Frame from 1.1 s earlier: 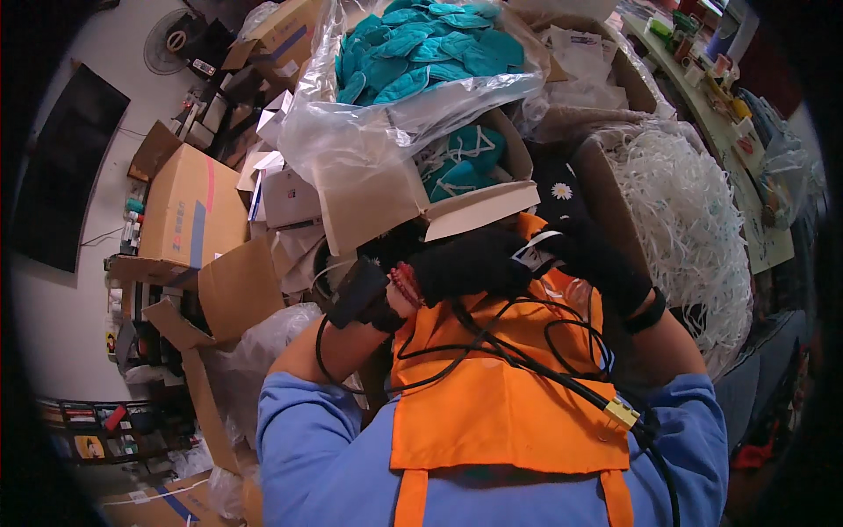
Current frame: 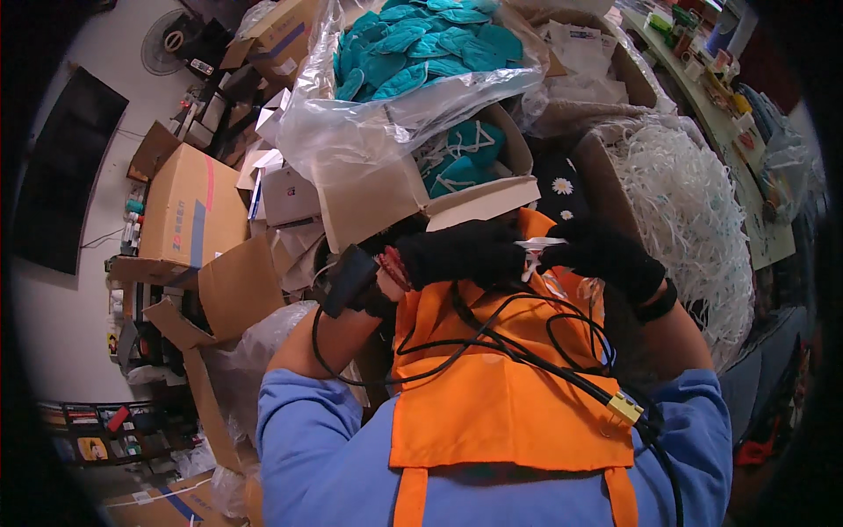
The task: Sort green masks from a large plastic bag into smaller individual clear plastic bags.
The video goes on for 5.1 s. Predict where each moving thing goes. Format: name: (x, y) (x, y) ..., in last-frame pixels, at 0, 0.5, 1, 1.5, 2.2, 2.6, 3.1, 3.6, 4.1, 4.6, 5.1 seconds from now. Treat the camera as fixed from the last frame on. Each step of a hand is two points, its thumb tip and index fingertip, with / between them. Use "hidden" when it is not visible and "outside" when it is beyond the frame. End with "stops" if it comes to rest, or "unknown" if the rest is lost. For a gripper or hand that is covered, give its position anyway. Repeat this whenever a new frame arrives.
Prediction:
bunch of white elastic straps: (533, 253) (528, 221) (522, 192) (518, 191) (537, 185) (528, 189) (539, 231) (550, 290) (506, 402) hidden hidden
left hand: (513, 268)/(513, 264) (426, 186)/(426, 160) (521, 240)/(533, 217) (500, 232)/(503, 215) (532, 221)/(533, 204) (529, 247)/(547, 214) (541, 260)/(551, 228) (515, 315)/(533, 289) (467, 418)/(474, 408) (326, 247)/(328, 243) (310, 206)/(307, 200)
right hand: (546, 259)/(542, 253) (570, 239)/(561, 234) (546, 230)/(541, 221) (558, 252)/(556, 232) (564, 240)/(554, 226) (557, 245)/(549, 227) (527, 260)/(518, 212) (541, 298)/(522, 262) (563, 335)/(544, 313) (670, 176)/(656, 172) (712, 132)/(719, 123)

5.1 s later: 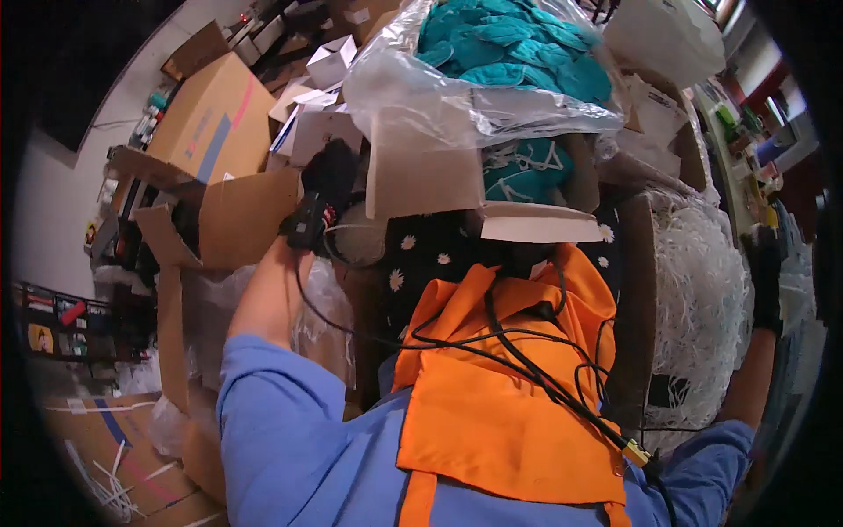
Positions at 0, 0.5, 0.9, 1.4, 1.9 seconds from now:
green mask with white straps: (531, 161) (537, 154) (543, 147) (552, 137) (576, 182)
left hand: (353, 159)/(351, 152) (554, 172)/(559, 152) (546, 172)/(549, 163) (533, 132)/(531, 116) (557, 172)/(562, 143)
right hand: (748, 241)/(756, 236) (709, 246)/(722, 231) (679, 262)/(691, 248) (652, 250)/(665, 234) (619, 213)/(618, 201)

